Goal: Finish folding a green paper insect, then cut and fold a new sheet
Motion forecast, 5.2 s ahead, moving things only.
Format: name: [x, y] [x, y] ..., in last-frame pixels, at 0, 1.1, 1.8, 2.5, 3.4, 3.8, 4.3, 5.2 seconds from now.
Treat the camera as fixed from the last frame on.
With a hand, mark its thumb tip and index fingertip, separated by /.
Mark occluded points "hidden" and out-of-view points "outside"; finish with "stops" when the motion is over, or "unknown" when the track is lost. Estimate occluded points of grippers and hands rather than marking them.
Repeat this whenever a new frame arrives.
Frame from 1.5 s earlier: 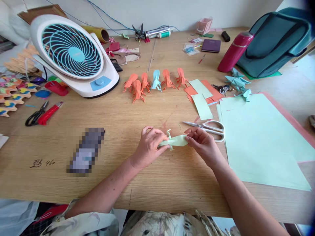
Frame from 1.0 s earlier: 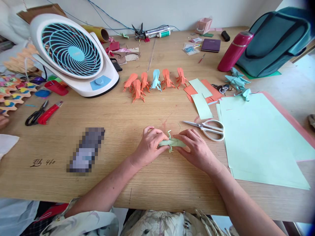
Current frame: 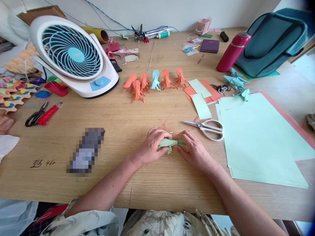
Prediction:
left hand: [169, 148]/[171, 140] [173, 145]/[173, 141] [172, 145]/[171, 140] [168, 142]/[169, 138] [169, 143]/[168, 140] [170, 145]/[169, 140] [168, 141]/[168, 137] [168, 141]/[167, 138]
right hand: [176, 145]/[173, 141] [177, 139]/[177, 133] [180, 136]/[177, 134] [181, 142]/[177, 136] [178, 145]/[172, 140] [177, 146]/[170, 140] [181, 138]/[180, 133] [182, 139]/[180, 141]

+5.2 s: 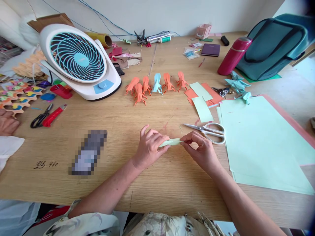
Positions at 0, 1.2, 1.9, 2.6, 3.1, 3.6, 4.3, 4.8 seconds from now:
left hand: [169, 144]/[169, 141] [175, 152]/[173, 135] [167, 147]/[167, 141] [164, 146]/[168, 139] [165, 141]/[165, 136] [160, 134]/[158, 140] [155, 130]/[159, 131] [166, 136]/[167, 135]
right hand: [184, 142]/[182, 143] [181, 147]/[176, 143] [180, 146]/[175, 143] [180, 146]/[175, 143] [193, 134]/[193, 125] [186, 142]/[183, 141] [187, 140]/[184, 141] [175, 149]/[179, 149]

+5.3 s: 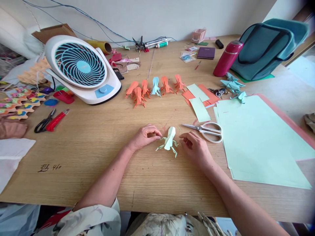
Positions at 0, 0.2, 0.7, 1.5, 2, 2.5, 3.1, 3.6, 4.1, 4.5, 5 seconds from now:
left hand: [162, 137]/[162, 137] [161, 138]/[163, 137] [163, 140]/[162, 141] [167, 138]/[164, 140] [163, 140]/[161, 141] [172, 148]/[166, 145] [171, 142]/[167, 146] [170, 145]/[170, 144] [169, 145]/[172, 143] [169, 146]/[172, 137] [167, 144]/[175, 139]
right hand: [182, 141]/[180, 139] [183, 141]/[181, 142] [176, 144]/[178, 146] [177, 141]/[180, 146] [180, 141]/[181, 144] [177, 143]/[176, 135] [175, 142]/[175, 133] [175, 142]/[174, 134] [174, 144]/[174, 136] [176, 145]/[174, 137] [180, 148]/[173, 137]

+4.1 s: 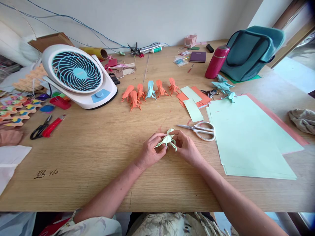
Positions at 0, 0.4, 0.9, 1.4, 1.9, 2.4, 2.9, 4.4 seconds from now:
light green paper insect: [168, 139] [169, 138] [170, 140] [170, 141] [167, 142] [168, 149] [169, 144] [172, 140]
left hand: [164, 146]/[167, 143] [165, 146]/[167, 138] [163, 144]/[170, 139] [164, 145]/[172, 140] [161, 146]/[169, 134] [173, 161]/[164, 154] [166, 152]/[164, 145] [166, 147]/[168, 138]
right hand: [169, 144]/[169, 136] [171, 145]/[169, 138] [175, 147]/[169, 137] [175, 147]/[169, 137] [175, 147]/[169, 134] [175, 140]/[162, 134] [175, 143]/[169, 139] [178, 143]/[171, 137]

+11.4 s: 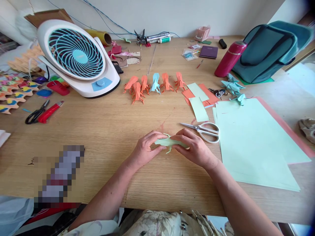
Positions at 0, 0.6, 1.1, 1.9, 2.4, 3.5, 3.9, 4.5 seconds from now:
left hand: [165, 146]/[169, 139] [165, 146]/[168, 138] [165, 144]/[166, 137] [165, 145]/[166, 137] [166, 145]/[167, 138] [167, 147]/[169, 137] [167, 146]/[170, 139] [172, 152]/[171, 142]
right hand: [175, 146]/[170, 140] [175, 147]/[171, 139] [174, 146]/[173, 136] [177, 144]/[176, 133] [176, 144]/[170, 137] [173, 145]/[168, 140] [176, 143]/[172, 137] [173, 142]/[171, 138]

